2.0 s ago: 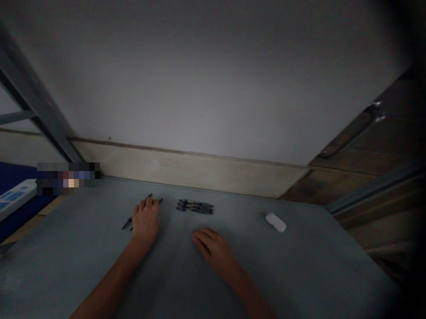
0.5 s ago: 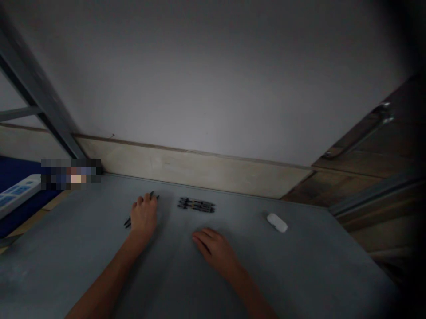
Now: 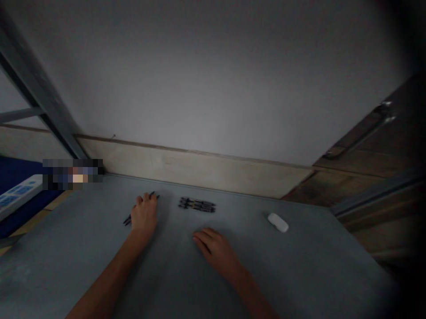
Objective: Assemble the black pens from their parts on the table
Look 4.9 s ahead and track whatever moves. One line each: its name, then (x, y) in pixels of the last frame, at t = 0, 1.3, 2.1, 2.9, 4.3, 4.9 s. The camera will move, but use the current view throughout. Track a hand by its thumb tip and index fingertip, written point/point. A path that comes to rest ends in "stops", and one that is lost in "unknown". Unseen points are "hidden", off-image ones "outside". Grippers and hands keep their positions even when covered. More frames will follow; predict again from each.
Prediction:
black pen: (196, 209) (196, 209) (196, 209) (197, 209) (196, 218) (194, 219)
left hand: (150, 202)/(154, 200) (151, 199)/(149, 200) (154, 198)/(155, 195) (184, 216)/(191, 208) (186, 213)/(189, 215) (185, 211)/(186, 221)
right hand: (195, 237)/(191, 241) (195, 236)/(190, 242) (199, 231)/(193, 235) (207, 223)/(197, 216) (207, 224)/(201, 226) (207, 224)/(201, 232)

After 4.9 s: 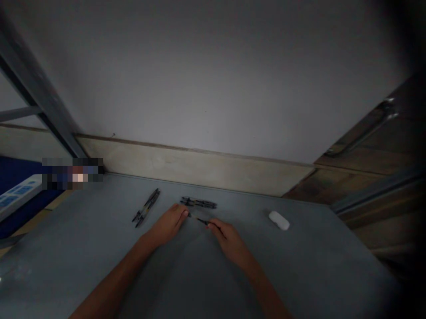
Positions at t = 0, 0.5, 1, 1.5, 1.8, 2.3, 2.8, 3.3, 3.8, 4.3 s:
black pen: (195, 218) (194, 218) (194, 218) (194, 217) (195, 217) (195, 219) (199, 229) (200, 228) (200, 223) (199, 223)
left hand: (186, 210)/(188, 219) (186, 208)/(185, 219) (187, 209)/(186, 221) (184, 209)/(186, 222) (185, 210)/(186, 221) (189, 218)/(188, 218) (195, 231)/(196, 229) (195, 229)/(195, 229) (195, 224)/(195, 225) (195, 224)/(195, 226)
right hand: (209, 223)/(203, 231) (208, 223)/(202, 229) (208, 224)/(201, 228) (210, 221)/(202, 222) (211, 221)/(203, 221) (208, 223)/(202, 226) (204, 231)/(200, 238) (205, 230)/(200, 237) (206, 225)/(200, 225) (205, 222)/(206, 230)

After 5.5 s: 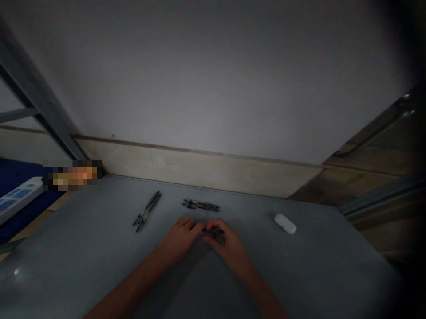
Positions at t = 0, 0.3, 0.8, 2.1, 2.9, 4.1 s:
black pen: (203, 229) (202, 228) (194, 223) (189, 221) (192, 231) (188, 223)
black pen barrel piece: hidden hidden (215, 223) (229, 219) (226, 215) (226, 215)
thin black ink refill: hidden hidden hidden (204, 219) (207, 232) (214, 226)
left hand: (196, 233)/(202, 229) (197, 231)/(200, 230) (195, 221)/(188, 231) (192, 218)/(189, 229) (198, 229)/(192, 235) (200, 223)/(196, 229)
right hand: (204, 235)/(205, 229) (208, 227)/(204, 227) (217, 220)/(215, 219) (223, 217)/(219, 215) (208, 223)/(197, 231) (220, 215)/(207, 222)

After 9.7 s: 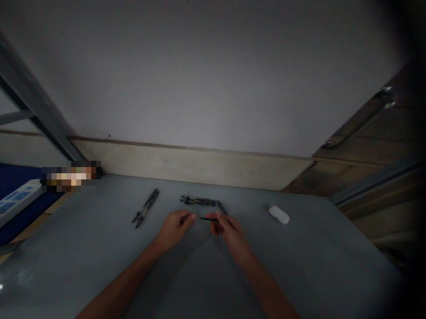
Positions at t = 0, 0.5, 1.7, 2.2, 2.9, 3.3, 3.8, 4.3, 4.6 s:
black pen: (184, 218) (185, 218) (184, 217) (186, 222) (190, 226) (189, 226) (186, 221) (186, 219) (186, 223)

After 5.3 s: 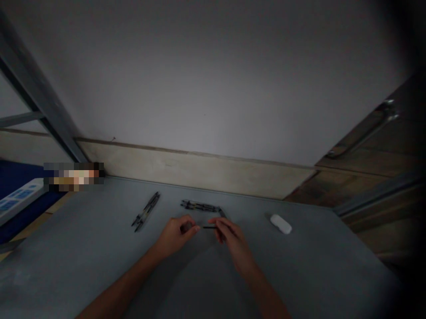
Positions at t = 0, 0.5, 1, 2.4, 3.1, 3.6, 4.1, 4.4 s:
black pen: (186, 227) (187, 229) (187, 229) (189, 230) (192, 233) (195, 237) (193, 232) (192, 232)
left hand: (200, 227)/(194, 231) (199, 228)/(191, 236) (198, 227)/(189, 238) (197, 227)/(195, 233) (197, 231)/(194, 237) (200, 239)/(196, 239) (200, 231)/(190, 242) (200, 230)/(189, 241)
right hand: (214, 218)/(208, 223) (213, 220)/(208, 222) (211, 221)/(206, 222) (212, 223)/(207, 221) (213, 224)/(207, 223) (203, 230)/(191, 225) unknown

